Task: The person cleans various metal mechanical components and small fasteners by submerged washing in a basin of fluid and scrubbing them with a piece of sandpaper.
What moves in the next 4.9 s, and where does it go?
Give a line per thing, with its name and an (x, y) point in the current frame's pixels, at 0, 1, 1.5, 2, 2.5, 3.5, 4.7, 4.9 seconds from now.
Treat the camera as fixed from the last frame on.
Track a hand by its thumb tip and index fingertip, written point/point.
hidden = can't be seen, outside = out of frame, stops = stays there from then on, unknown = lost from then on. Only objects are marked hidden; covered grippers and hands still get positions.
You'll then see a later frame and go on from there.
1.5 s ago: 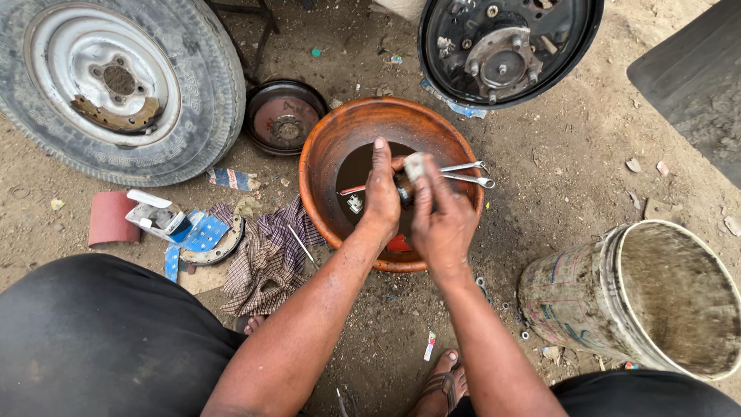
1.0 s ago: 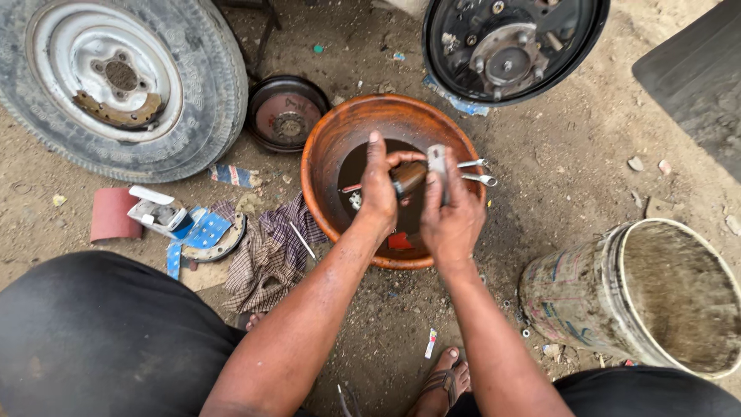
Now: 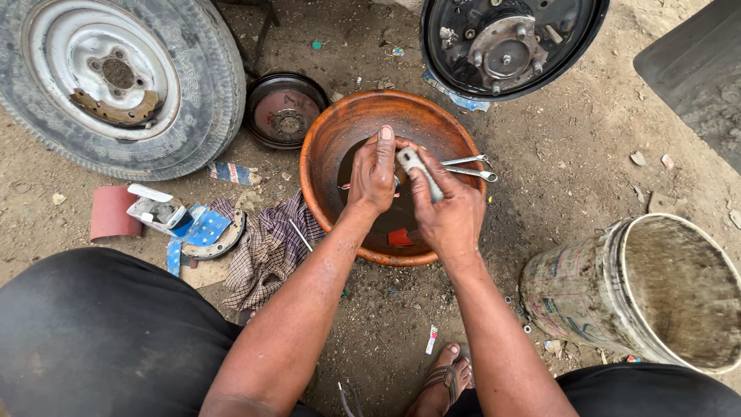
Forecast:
dark metal wheel cylinder: (398, 177) (391, 164) (402, 171) (401, 167) (397, 166) (409, 172) (359, 162) (355, 165)
flat metal scraper blade: (417, 170) (402, 179) (429, 165) (415, 168) (420, 163) (424, 152) hidden hidden
small red sandpaper piece: (399, 237) (399, 237) (399, 237) (399, 237) (399, 237) (399, 237) (405, 222) (407, 189)
left hand: (386, 130)/(413, 150) (371, 123)/(406, 147) (380, 126)/(414, 151) (368, 127)/(416, 148) (349, 125)/(412, 143) (371, 127)/(425, 142) (346, 149)/(348, 147) (345, 142)/(354, 146)
right hand: (415, 177)/(425, 155) (406, 187)/(413, 168) (422, 177)/(437, 146) (419, 188)/(413, 161) (422, 182)/(421, 155) (433, 172)/(438, 145) (398, 213)/(412, 206) (410, 173)/(408, 164)

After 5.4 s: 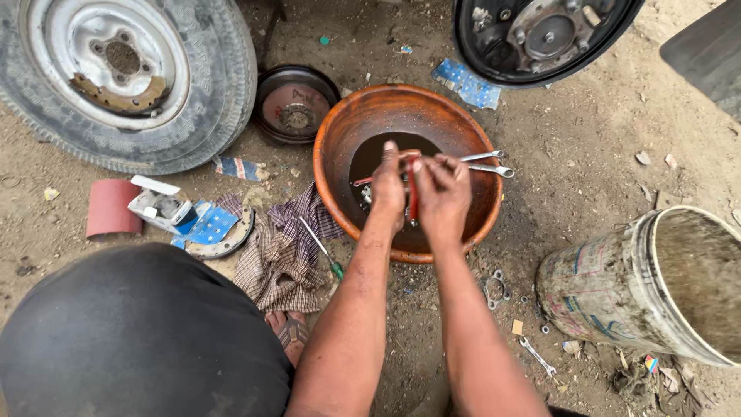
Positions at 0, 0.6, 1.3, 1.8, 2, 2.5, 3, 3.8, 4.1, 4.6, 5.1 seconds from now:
dark metal wheel cylinder: (404, 180) (391, 176) (378, 172) (415, 182) (415, 184) (416, 191) (416, 197) (397, 186) (389, 186) (387, 185) (402, 193)
small red sandpaper piece: (412, 191) (424, 165) (416, 195) (399, 187) (415, 195) (411, 205) (420, 217) (419, 196) (417, 204) (413, 197) (430, 196)
left hand: (387, 145)/(417, 156) (418, 148)/(427, 141) (339, 145)/(379, 156) (362, 157)/(407, 166) (403, 155)/(421, 173) (394, 152)/(413, 173) (412, 160)/(424, 169) (383, 162)/(384, 158) (374, 155)/(386, 160) (377, 168)/(390, 169) (399, 175)/(408, 168)
right hand: (414, 173)/(423, 163) (429, 148)/(435, 147) (418, 188)/(412, 185) (405, 181)/(431, 159) (420, 168)/(446, 154) (417, 173)/(424, 156) (428, 175)/(429, 169) (436, 174)/(435, 177) (416, 183)/(423, 174) (402, 180)/(410, 182) (419, 180)/(427, 178)

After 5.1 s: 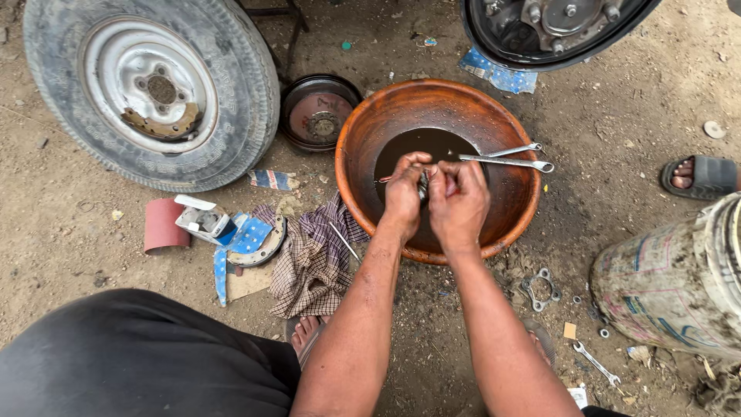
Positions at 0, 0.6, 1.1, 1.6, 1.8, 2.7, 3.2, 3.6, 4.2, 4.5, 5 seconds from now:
dark metal wheel cylinder: (423, 184) (433, 190) (425, 185) (414, 179) (398, 180) (396, 180) (393, 170) (406, 160) (407, 164) (421, 173) (407, 167)
flat metal scraper blade: hidden hidden hidden hidden hidden hidden hidden (417, 152) (434, 158) (429, 150) (422, 160)
small red sandpaper piece: (449, 185) (445, 168) (448, 190) (432, 206) (428, 209) (428, 198) hidden hidden hidden hidden hidden
left hand: (419, 166)/(428, 158) (426, 179)/(430, 158) (418, 170)/(421, 153) (397, 152)/(414, 151) (379, 153)/(393, 155) (352, 159)/(382, 163) (374, 152)/(386, 146) (381, 142)/(398, 143) (384, 149)/(394, 138) (411, 154)/(419, 136) (397, 143)/(386, 114)
right hand: (436, 169)/(445, 167) (443, 165)/(450, 162) (441, 174)/(448, 172) (455, 214)/(458, 188) (429, 212)/(430, 194) (407, 196)/(416, 192) (410, 209)/(402, 201) (426, 167)/(428, 142) (437, 166)/(441, 142) (438, 162)/(440, 141) (427, 169)/(429, 143)

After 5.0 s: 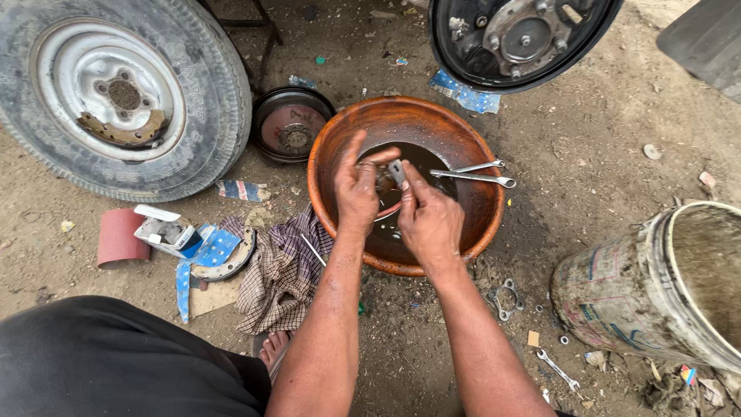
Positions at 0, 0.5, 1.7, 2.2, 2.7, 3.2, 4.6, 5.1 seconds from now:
dark metal wheel cylinder: (383, 182) (357, 177) (366, 200) (377, 200) (371, 192) (383, 187) (381, 181) (393, 172)
flat metal scraper blade: (398, 175) (439, 185) hidden hidden (397, 189) hidden (384, 177) (403, 153)
left hand: (373, 159)/(362, 130) (316, 155)/(349, 158) (358, 193)/(349, 177) (361, 177)/(381, 192) (352, 174)/(375, 175) (355, 166)/(389, 174) (346, 154)/(390, 157) (380, 155)/(394, 144)
right hand: (403, 184)/(404, 159) (445, 199)/(449, 186) (403, 199)/(394, 201) (429, 203)/(429, 202) (402, 198)/(394, 180) (390, 188)/(384, 172) (392, 184)/(384, 167) (411, 160)/(411, 141)

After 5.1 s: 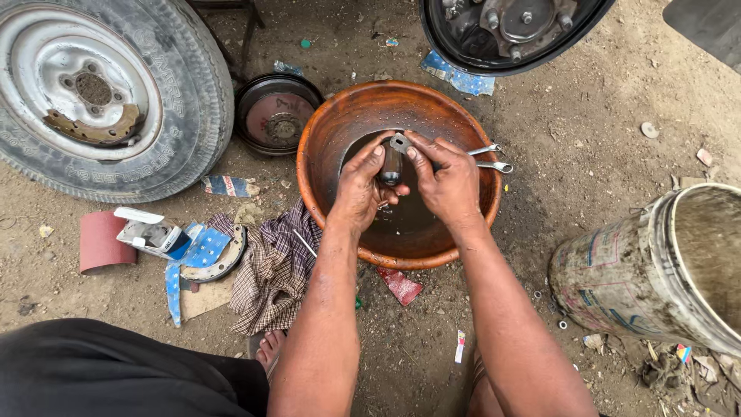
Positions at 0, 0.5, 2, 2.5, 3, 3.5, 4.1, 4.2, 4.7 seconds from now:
dark metal wheel cylinder: (391, 164) (388, 174) (376, 171) (374, 169) (387, 161) (382, 164) (374, 170) stops
flat metal scraper blade: (402, 145) (393, 146) (378, 156) (373, 162) (397, 138) (396, 144) (379, 173) (387, 151) (380, 163)
left hand: (378, 147)/(392, 135) (350, 138)/(388, 147) (338, 142)/(382, 146) (334, 135)/(388, 142) (373, 140)/(386, 132) (364, 134)/(383, 138) (349, 135)/(376, 139) (349, 138)/(377, 142) (355, 139)/(377, 141)
right hand: (411, 151)/(410, 131) (398, 155)/(397, 135) (384, 170)/(379, 150) (385, 169)/(381, 151) (404, 141)/(402, 123) (401, 154)/(399, 138) (394, 172)/(389, 155) (397, 156)/(395, 140) (388, 167)/(386, 150)

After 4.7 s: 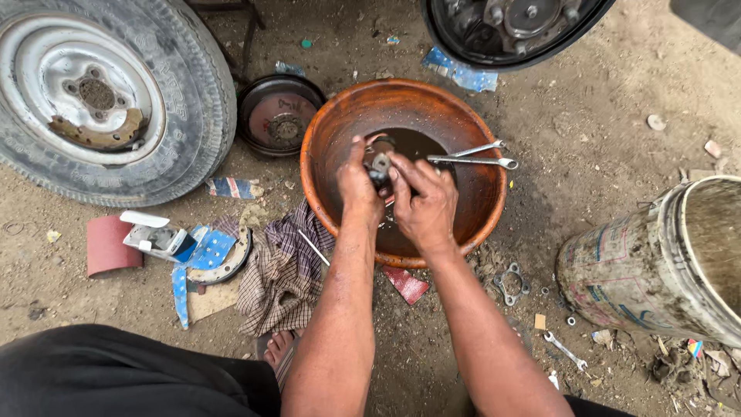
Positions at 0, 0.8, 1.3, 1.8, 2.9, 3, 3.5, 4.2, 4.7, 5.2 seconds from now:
dark metal wheel cylinder: (377, 168) (380, 153) (379, 160) (346, 159) (377, 178) (388, 178) (372, 170) (380, 177) (373, 176) (379, 174)
flat metal scraper blade: (383, 164) (399, 155) (388, 167) (448, 175) (376, 170) (384, 157) (388, 166) (380, 162) (372, 163) (377, 172)
left hand: (358, 140)/(380, 142) (362, 128)/(385, 132) (369, 129)/(389, 134) (313, 141)/(339, 134) (347, 157)/(372, 152) (356, 157)/(381, 156) (320, 159)/(366, 145) (331, 162)/(379, 153) (324, 167)/(372, 152) (338, 162)/(372, 152)
right hand: (392, 169)/(389, 151) (401, 158)/(402, 137) (393, 173)/(391, 153) (449, 189)/(457, 172) (389, 180)/(378, 168) (397, 170)/(387, 156) (398, 175)/(394, 158) (391, 167)/(386, 153) (383, 166)/(382, 152) (389, 172)/(386, 157)

